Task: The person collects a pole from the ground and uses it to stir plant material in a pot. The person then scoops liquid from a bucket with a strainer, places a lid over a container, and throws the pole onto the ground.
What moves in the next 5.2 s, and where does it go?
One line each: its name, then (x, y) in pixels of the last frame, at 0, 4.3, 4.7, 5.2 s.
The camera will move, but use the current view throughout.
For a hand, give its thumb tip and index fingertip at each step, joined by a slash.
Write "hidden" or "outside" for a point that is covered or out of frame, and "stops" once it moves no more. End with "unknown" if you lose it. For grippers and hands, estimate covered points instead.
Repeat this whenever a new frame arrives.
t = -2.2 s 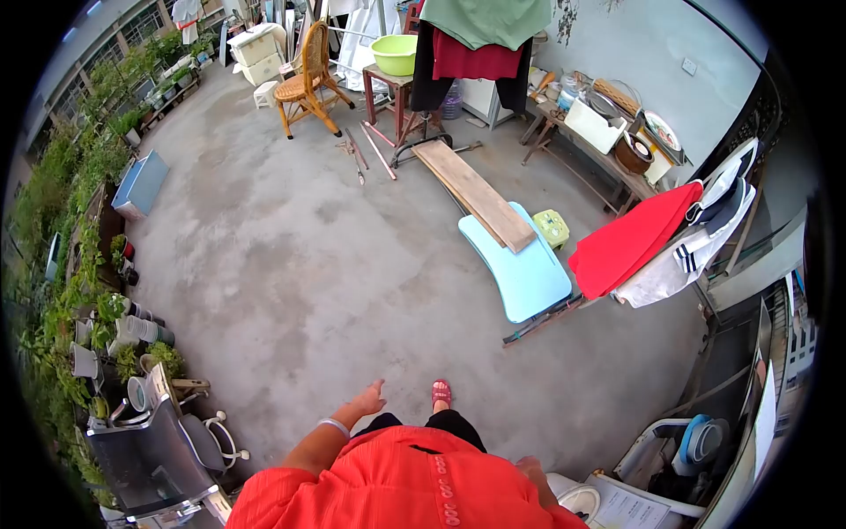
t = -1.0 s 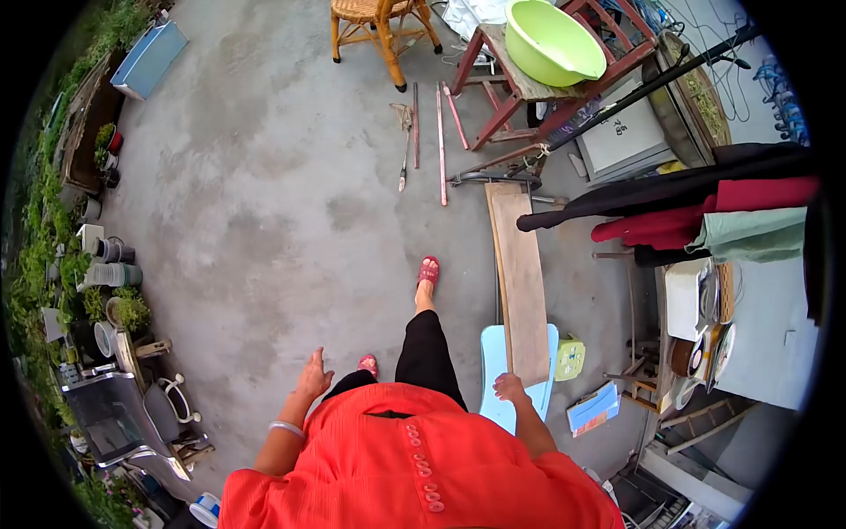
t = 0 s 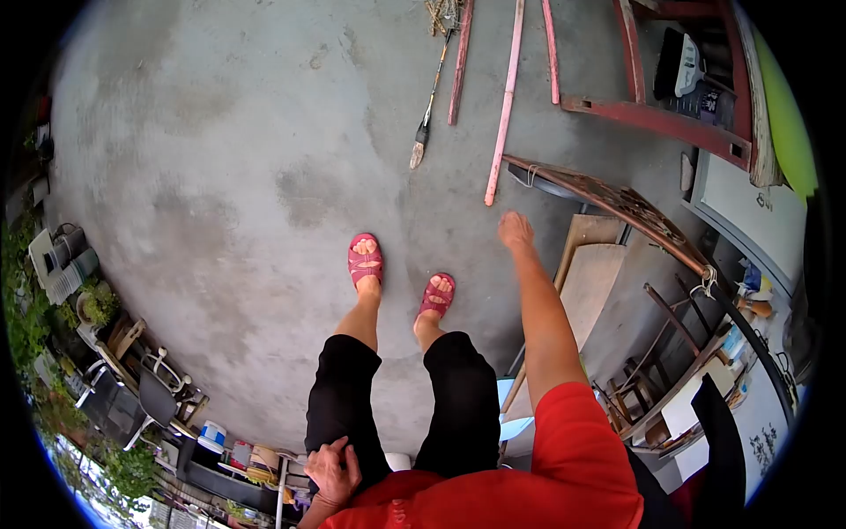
long pink pole: (508, 95) (238, 509) stops
left hand: (349, 450)/(346, 443) outside outside outside
right hand: (501, 222)/(505, 220) (227, 510)/(228, 509) (231, 515)/(232, 513) (232, 525)/(233, 523)

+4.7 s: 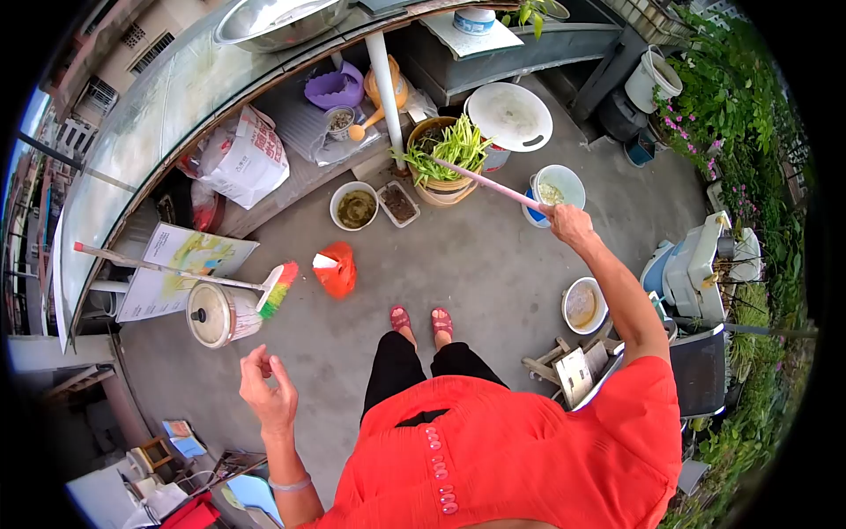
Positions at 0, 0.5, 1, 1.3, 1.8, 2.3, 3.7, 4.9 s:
long pink pole: (500, 188) (497, 157) (497, 142) (491, 127) (488, 131) (487, 127) (486, 92) (517, 147)
left hand: (271, 359)/(263, 348) (264, 267)/(261, 260) (271, 256)/(269, 251) (292, 279)/(291, 278) (324, 288)/(322, 289) (328, 264)/(325, 263) (313, 248)/(310, 246) (325, 240)/(324, 238)
right hand: (553, 216)/(544, 207) (570, 176)/(557, 170) (570, 145)/(557, 144) (547, 114)/(543, 119) (529, 120)/(532, 120) (520, 113)/(519, 113) (554, 93)/(538, 92) (598, 171)/(589, 167)

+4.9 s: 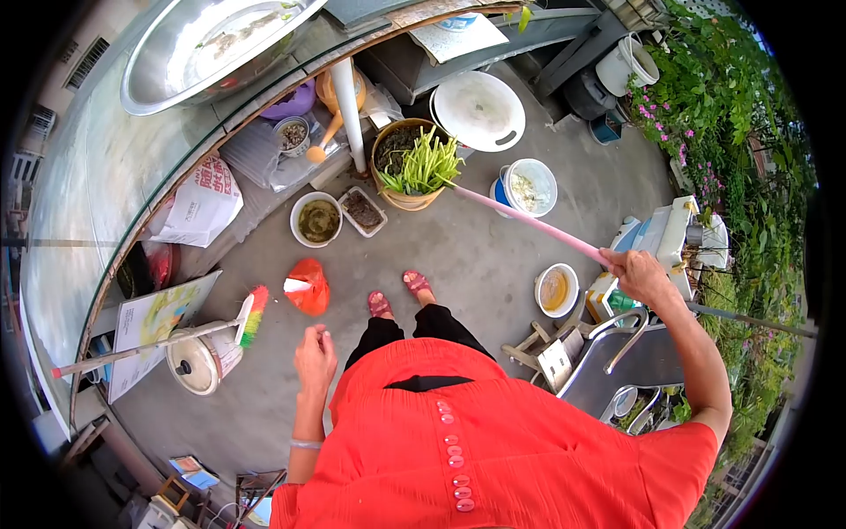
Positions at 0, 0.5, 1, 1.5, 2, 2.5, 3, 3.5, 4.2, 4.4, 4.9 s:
long pink pole: (531, 221) (528, 237) (437, 257) (404, 199) (380, 189) (385, 185) (418, 187) (464, 195) (515, 252) (513, 237) (460, 156)
left hand: (327, 336)/(323, 331) (341, 326)/(338, 320) (417, 274)/(416, 281) (345, 256)/(343, 248) (320, 242)/(322, 249) (345, 229)/(348, 235) (417, 208)/(416, 210) (473, 218)/(476, 225) (321, 360)/(331, 360) (314, 382)/(322, 380) (357, 374)/(364, 369)
right hand: (617, 266)/(606, 254) (589, 294)/(586, 281) (421, 288)/(417, 301) (382, 221)/(386, 210) (367, 217)/(368, 212) (375, 211)/(374, 206) (413, 195)/(414, 191) (458, 206)/(458, 211) (530, 271)/(531, 277) (526, 254)/(527, 259) (476, 160)/(481, 163)

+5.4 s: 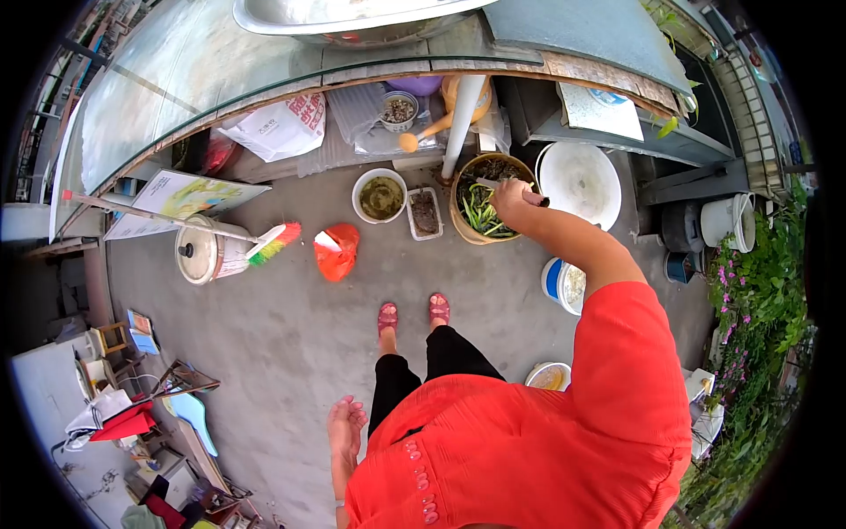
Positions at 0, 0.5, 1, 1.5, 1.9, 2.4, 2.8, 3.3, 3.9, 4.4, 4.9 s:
long pink pole: (509, 192) (575, 278) (597, 294) (572, 283) (593, 273) (559, 241) (576, 293) (577, 294) (540, 254) (548, 232) (542, 245)
left hand: (343, 401)/(351, 398) (338, 384)/(346, 381) (319, 376)/(325, 374) (319, 379)/(325, 377) (328, 384)/(335, 382) (336, 380)/(343, 378) (334, 370)/(340, 368) (322, 379)/(328, 378) (311, 379)/(318, 378) (323, 370)/(328, 372) (358, 378)/(360, 380)
right hand: (512, 206)/(506, 197) (592, 301)/(590, 291) (612, 308)/(609, 300) (587, 294)/(592, 289) (614, 290)/(613, 284) (567, 260)/(565, 253) (587, 320)/(591, 313) (593, 326)/(598, 319) (549, 270)/(552, 267) (551, 237)/(551, 239) (542, 259)/(541, 255)

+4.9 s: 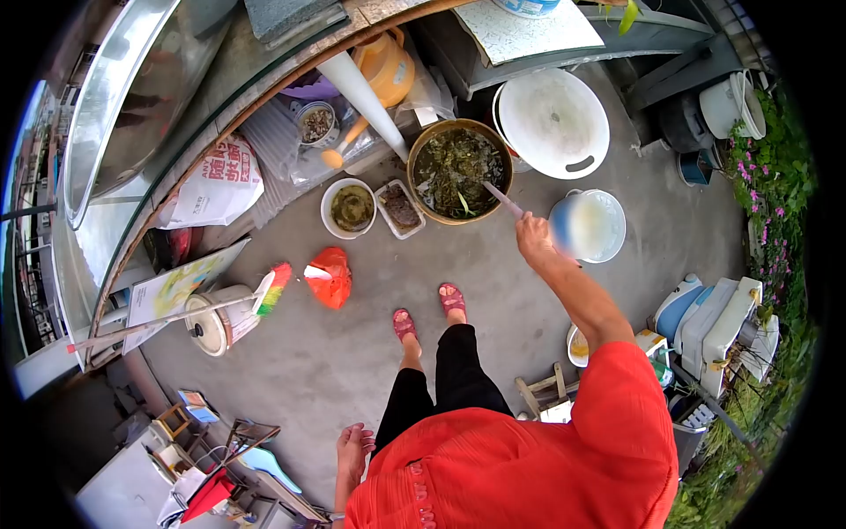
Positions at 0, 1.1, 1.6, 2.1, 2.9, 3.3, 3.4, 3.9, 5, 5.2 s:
long pink pole: (522, 216) (516, 250) (555, 230) (551, 191) (612, 170) (562, 184) (581, 197) (601, 233) (553, 241) (562, 234)
left hand: (356, 428)/(362, 427) (302, 409)/(309, 405) (313, 418)/(320, 413) (353, 430)/(361, 427) (351, 411)/(358, 406) (337, 415)/(343, 409) (332, 416)/(338, 410) (339, 404)/(346, 398) (348, 403)/(355, 398) (341, 405)/(348, 399)
right hand: (527, 234)/(525, 227) (535, 258)/(539, 245) (582, 232)/(594, 222) (563, 197)/(561, 192) (629, 168)/(627, 161) (577, 194)/(578, 188) (595, 210)/(595, 205) (618, 249)/(618, 243) (576, 257)/(575, 242) (578, 250)/(578, 243)

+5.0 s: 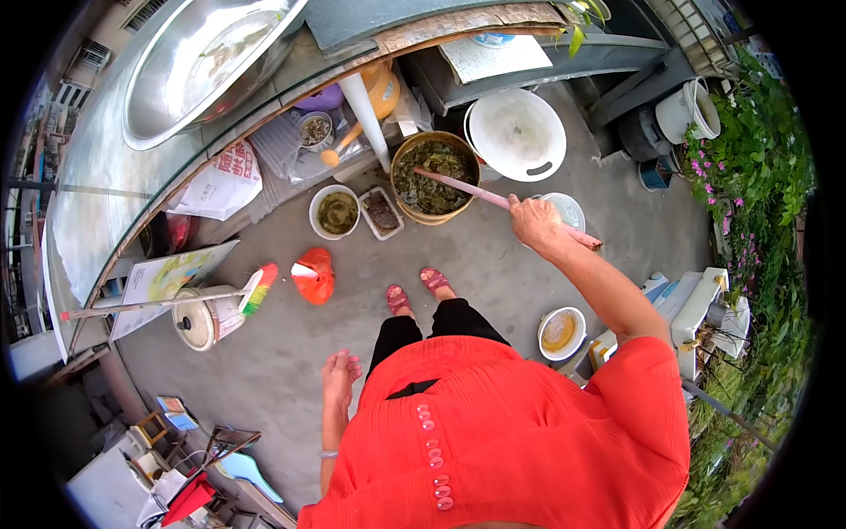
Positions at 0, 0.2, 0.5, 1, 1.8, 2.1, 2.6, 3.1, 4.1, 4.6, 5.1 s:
long pink pole: (506, 204) (514, 203) (534, 219) (496, 196) (479, 194) (494, 196) (522, 206) (478, 202) (476, 207) (503, 214) (498, 224)
left hand: (342, 353)/(348, 351) (336, 354)/(341, 351) (334, 366)/(340, 364) (334, 381)/(341, 379) (362, 308)/(367, 310) (369, 310)/(373, 312) (366, 337)/(370, 338) (364, 358)/(368, 358) (344, 367)/(349, 366) (348, 359)/(354, 360) (351, 363)/(356, 362)
right hand: (524, 214)/(524, 205) (527, 213)/(528, 210) (550, 231)/(553, 230) (501, 204)/(502, 203) (492, 214)/(494, 206) (510, 215)/(512, 210) (565, 244)/(558, 229) (495, 230)/(492, 217) (505, 237)/(502, 224) (550, 245)/(543, 232) (528, 243)/(524, 235)

